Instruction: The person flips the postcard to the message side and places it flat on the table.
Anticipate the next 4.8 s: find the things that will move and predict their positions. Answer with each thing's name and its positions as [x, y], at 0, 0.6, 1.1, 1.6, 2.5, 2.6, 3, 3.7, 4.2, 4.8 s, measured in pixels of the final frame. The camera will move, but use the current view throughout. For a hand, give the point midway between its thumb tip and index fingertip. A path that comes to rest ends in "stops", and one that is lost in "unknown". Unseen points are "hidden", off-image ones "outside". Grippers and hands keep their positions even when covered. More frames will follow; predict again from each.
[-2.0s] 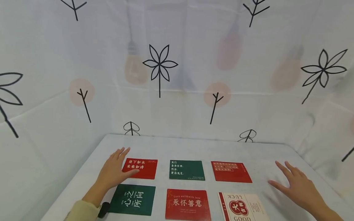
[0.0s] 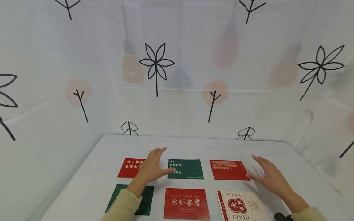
left hand: [175, 160] [184, 161] [192, 160] unknown
right hand: [255, 166] [252, 167] [250, 165] [248, 165] [249, 168] [249, 168] [248, 169] [248, 170] [248, 167] [250, 170]

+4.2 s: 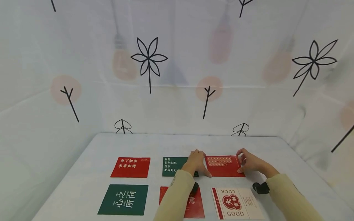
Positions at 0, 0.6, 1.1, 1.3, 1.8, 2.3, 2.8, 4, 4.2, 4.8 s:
red postcard with small boxed characters and white back: [224, 166] [225, 165] [225, 164] [225, 163] [225, 160] stops
left hand: [214, 166] [214, 163] [214, 163] [214, 163] [214, 159] stops
right hand: [243, 163] [245, 166] [246, 167] [247, 165] [248, 160] stops

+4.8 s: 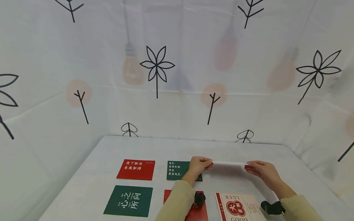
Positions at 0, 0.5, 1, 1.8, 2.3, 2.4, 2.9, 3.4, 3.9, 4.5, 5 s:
red postcard with small boxed characters and white back: [230, 163] [230, 164] [231, 165] [230, 167] [230, 168] [230, 168] [230, 170] [229, 172] stops
left hand: [218, 162] [218, 163] [217, 163] [218, 165] [218, 167] [218, 167] [217, 169] [217, 171] stops
right hand: [253, 163] [253, 165] [254, 165] [253, 167] [252, 167] [252, 168] [252, 170] [251, 171] stops

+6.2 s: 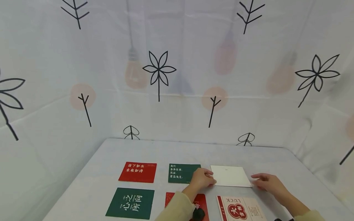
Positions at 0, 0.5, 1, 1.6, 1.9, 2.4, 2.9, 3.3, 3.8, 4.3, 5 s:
cream and red GOOD LUCK postcard with white back: [242, 212] [242, 212] [242, 212] [242, 212] [242, 212] [242, 212] [242, 212] [242, 211] [242, 210] [242, 204] [243, 196]
left hand: [220, 179] [222, 182] [225, 185] [226, 194] [227, 199] [225, 205] [225, 206] [225, 206] [226, 203] [227, 197] [229, 196]
right hand: [257, 181] [259, 186] [259, 191] [260, 197] [260, 200] [262, 206] [262, 208] [262, 208] [263, 207] [265, 205] [268, 198]

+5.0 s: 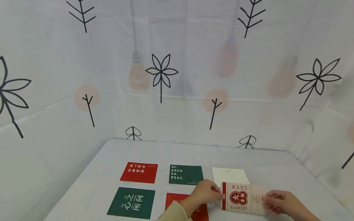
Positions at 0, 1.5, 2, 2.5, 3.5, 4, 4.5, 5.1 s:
cream and red GOOD LUCK postcard with white back: [243, 198] [245, 204] [243, 205] [242, 208] [242, 211] stops

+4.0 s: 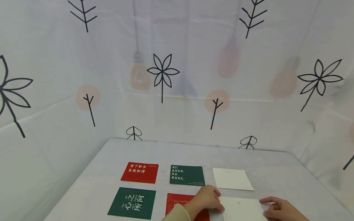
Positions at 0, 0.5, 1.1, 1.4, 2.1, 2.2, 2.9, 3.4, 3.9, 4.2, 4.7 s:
left hand: [228, 204] [227, 201] [224, 197] [221, 195] [213, 193] [212, 192] [202, 188] [195, 186] [190, 182] [187, 179] [180, 174]
right hand: [268, 210] [268, 206] [264, 203] [261, 201] [250, 196] [248, 195] [239, 191] [230, 187] [223, 183] [219, 182] [214, 178]

